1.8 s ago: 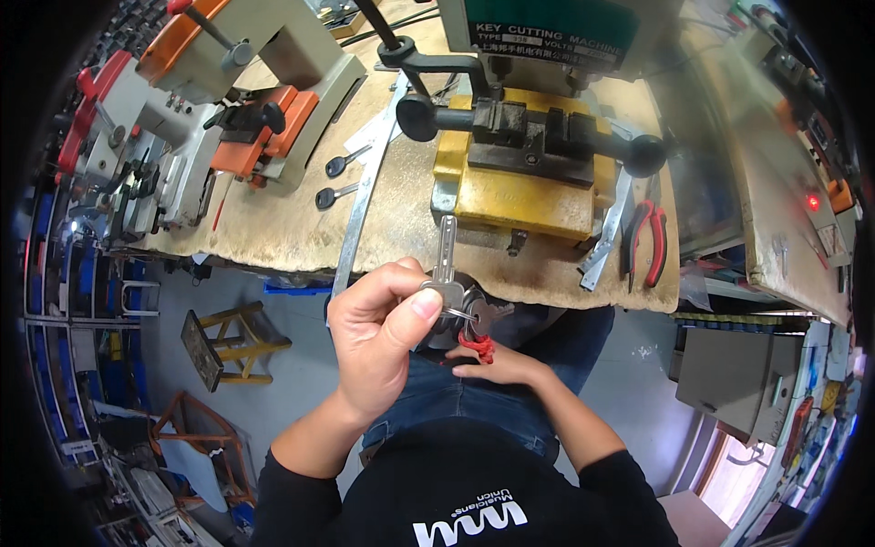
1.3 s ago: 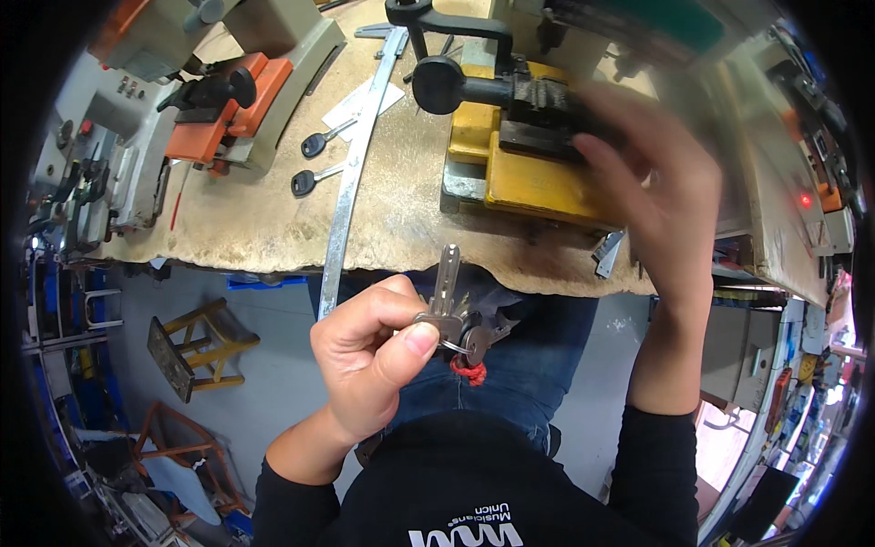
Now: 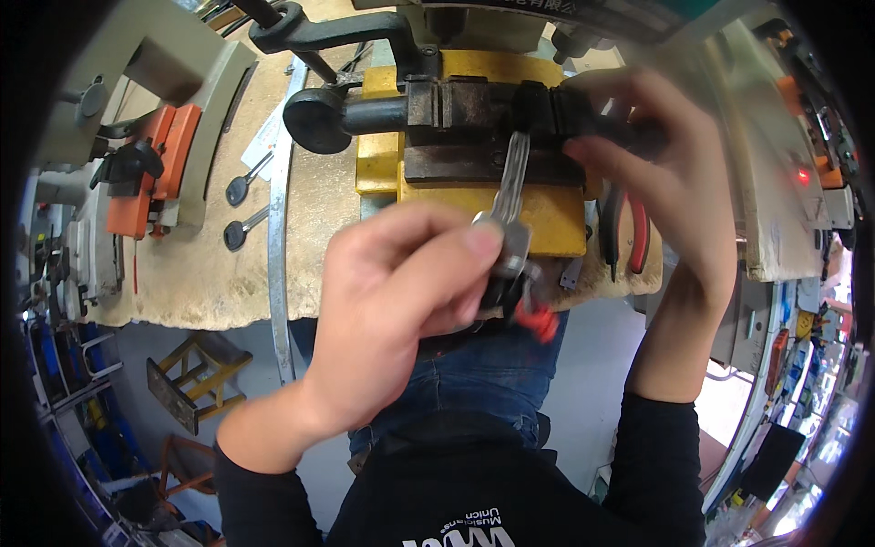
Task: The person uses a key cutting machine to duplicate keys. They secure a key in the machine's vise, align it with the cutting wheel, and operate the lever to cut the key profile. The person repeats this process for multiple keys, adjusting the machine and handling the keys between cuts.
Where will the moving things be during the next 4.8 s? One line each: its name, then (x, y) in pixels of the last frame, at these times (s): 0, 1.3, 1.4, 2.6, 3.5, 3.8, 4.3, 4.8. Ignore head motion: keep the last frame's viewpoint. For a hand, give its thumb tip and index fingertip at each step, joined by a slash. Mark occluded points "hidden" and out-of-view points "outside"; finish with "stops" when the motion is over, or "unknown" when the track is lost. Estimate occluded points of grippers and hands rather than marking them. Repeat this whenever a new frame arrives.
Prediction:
bunch of keys with black fob and red cord: (514, 267) (542, 225) (542, 225) (555, 229) (556, 221) stops
silver key blank with open head: hidden hidden hidden hidden (495, 323) (499, 294) (528, 236) (465, 169)
left hand: (480, 231)/(485, 265) (520, 163)/(519, 196) (516, 176)/(515, 173) (515, 211)/(549, 111) (489, 345)/(489, 196) (421, 316)/(435, 283) (329, 137)/(324, 71) (345, 74)/(366, 128)
right hand: (585, 145)/(585, 87) (582, 198)/(562, 141) (583, 198)/(562, 141) (640, 104)/(602, 98) (476, 367)/(502, 306) (542, 312)/(560, 289) (532, 259)/(528, 229) (484, 200)/(468, 158)

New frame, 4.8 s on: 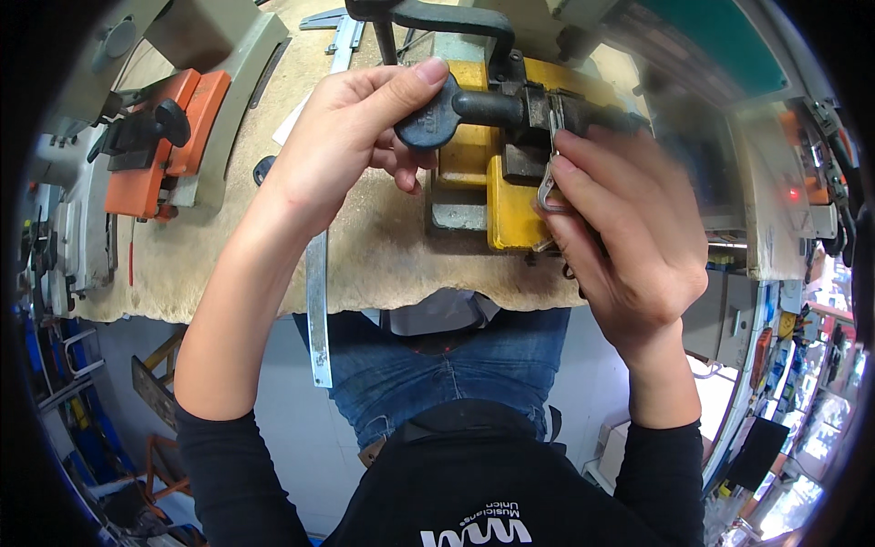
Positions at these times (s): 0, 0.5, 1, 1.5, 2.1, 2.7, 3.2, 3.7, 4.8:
silver key blank with open head: (552, 171) (557, 151) (554, 150) (555, 153) (553, 157) (551, 153) (717, 239) (700, 251) (648, 237)
black clamp knob: (428, 112) (429, 100) (426, 103) (426, 102) (421, 105) (422, 98) (418, 112) hidden (412, 97)
left hand: (445, 60)/(442, 118) (439, 131)/(436, 86) (415, 59)/(414, 136) (430, 114)/(415, 75) (446, 120)/(439, 90) (431, 135)/(429, 37) (443, 75)/(393, 130) (504, 134)/(495, 72) (433, 129)/(420, 75)
right hand: (560, 200)/(566, 163) (560, 200)/(595, 110) (557, 192)/(574, 106) (566, 198)/(580, 109) (550, 208)/(564, 137) (558, 191)/(561, 132) (734, 262)/(727, 234) (719, 268)/(712, 249) (650, 250)/(673, 224)

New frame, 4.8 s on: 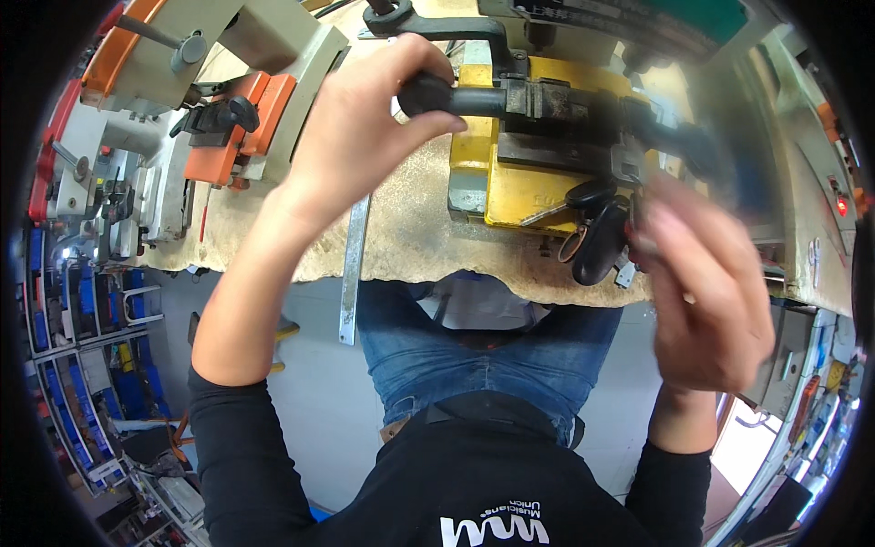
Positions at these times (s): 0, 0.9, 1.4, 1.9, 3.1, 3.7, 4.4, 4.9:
silver key blank with open head: (637, 219) (533, 130) (536, 131) (532, 138) (535, 139) (570, 141) (571, 144) (445, 371)
black clamp knob: (427, 97) (408, 102) (418, 95) (414, 104) (412, 103) (434, 98) (460, 104) (412, 107)
left hand: (455, 125)/(440, 80) (440, 94)/(454, 121) (443, 121)/(444, 85) (433, 64)/(443, 108) (451, 94)/(462, 116) (492, 101)/(491, 119) (491, 75)/(497, 116) (400, 122)/(405, 109)
right hand: (648, 237)/(656, 200) (545, 177)/(573, 72) (542, 182)/(562, 101) (559, 183)/(548, 128) (593, 172)/(558, 125) (610, 169)/(588, 122) (610, 163)/(585, 122) (464, 384)/(464, 354)

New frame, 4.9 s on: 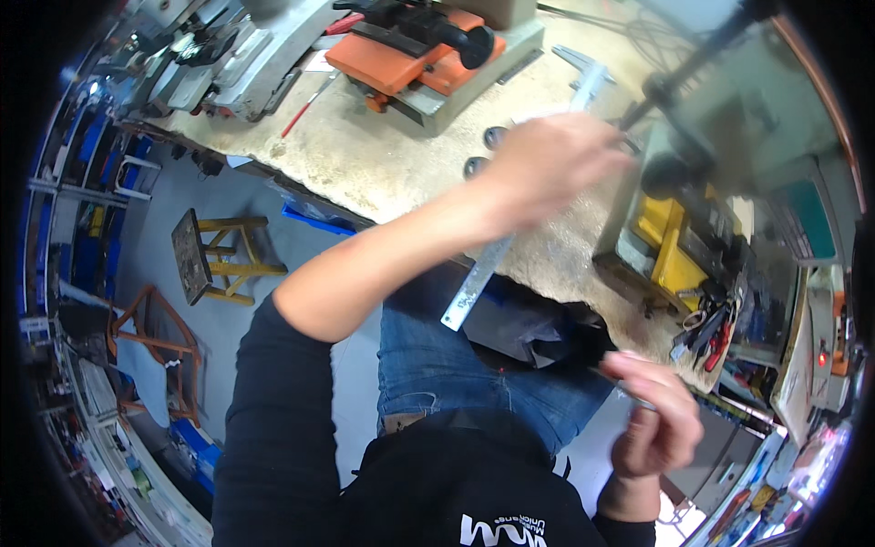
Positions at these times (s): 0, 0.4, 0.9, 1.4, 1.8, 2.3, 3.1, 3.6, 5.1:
silver key blank with open head: (618, 383) (531, 343) (579, 228) (545, 194) (543, 203) stops
orange and grey key cutting machine: (424, 38) (424, 38) (424, 38) (424, 38) (428, 34) (422, 76) (430, 80) stops
black-headed key: (496, 138) (518, 136) (534, 147) (552, 159) stops
black-headed key: (477, 168) (503, 164) (521, 175) (539, 186) (554, 195) stops
long steel ruler: (499, 246) (499, 246) (539, 218) (566, 206) stops
left hand: (620, 164)/(609, 150) (500, 162)/(525, 138) (560, 163)/(567, 140) (312, 23)/(329, 17) (351, 11)/(389, 14) (342, 79)/(363, 71) (523, 357)/(515, 347) (463, 328)/(451, 317) (330, 8)/(337, 15)
right hand: (630, 396)/(636, 373) (536, 349)/(540, 333) (582, 241)/(588, 216) (555, 201)/(562, 182) (451, 66)/(488, 55) (436, 134)/(484, 107) (449, 384)/(440, 364) (488, 335)/(489, 293) (353, 292)/(356, 251)

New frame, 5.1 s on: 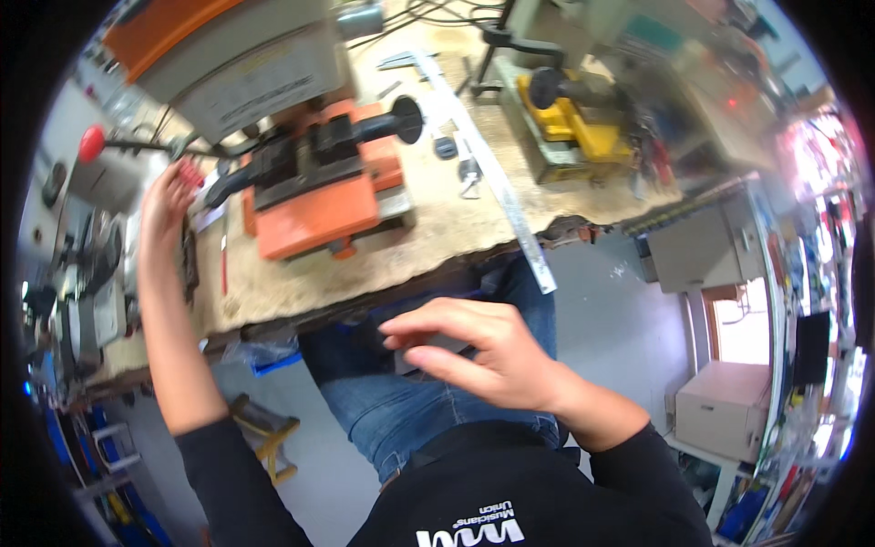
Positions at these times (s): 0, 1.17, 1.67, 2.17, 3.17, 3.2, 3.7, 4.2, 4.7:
red-handled screwdriver: (191, 175) (390, 122) (388, 120) (392, 123) (505, 196) (494, 186) (415, 189) (404, 194) (404, 194)
left hand: (159, 176)/(168, 179) (302, 145)/(322, 99) (309, 140)/(308, 103) (310, 135)/(308, 101) (195, 268)/(190, 254) (202, 270)/(195, 260) (210, 260)/(200, 260) (342, 270)/(318, 267) (359, 255)/(337, 256)
right hand: (402, 364)/(375, 331) (437, 133)/(440, 123) (442, 105)/(424, 131) (417, 149)/(409, 108) (519, 194)/(519, 168) (506, 185)/(506, 159) (438, 192)/(439, 162) (363, 276)/(360, 256) (425, 264)/(417, 242)

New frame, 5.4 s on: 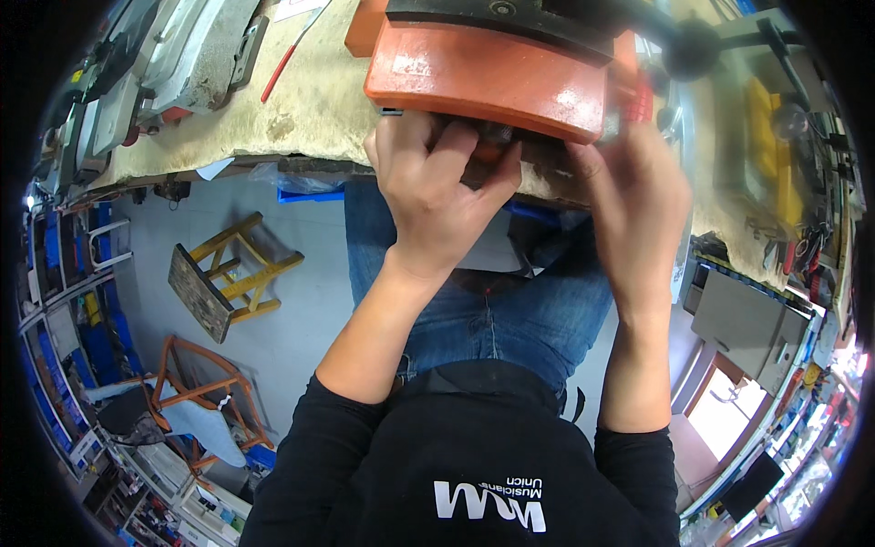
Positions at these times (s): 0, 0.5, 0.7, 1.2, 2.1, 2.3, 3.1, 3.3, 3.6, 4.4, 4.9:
small drawer with orange knob: (492, 137) (493, 129) (496, 127) (516, 137) (547, 144) (540, 148) (535, 146) (534, 145) (532, 144) (554, 153) (554, 153)
small red plastic packet: hidden hidden hidden hidden (571, 154) (571, 154) (580, 151) (573, 154) (547, 156) (564, 159) (537, 137)
left hand: (502, 152)/(480, 138) (494, 155)/(455, 131) (381, 101)/(345, 69) (410, 87)/outside (440, 85)/(421, 2) (426, 167)/(425, 142) (472, 193)/(449, 177) (475, 193)/(450, 174) (475, 189)/(453, 172) (518, 153)/(512, 134) (461, 146)/(474, 135)
right hand: (571, 142)/(609, 162) (589, 131)/(618, 160) (552, 168)/(560, 176) (500, 156)/(518, 140) (528, 204)/(564, 217) (568, 218)/(588, 194) (588, 207)/(586, 177) (592, 203)/(596, 170) (572, 185)/(579, 144) (601, 163)/(608, 148) (622, 151)/(622, 141)

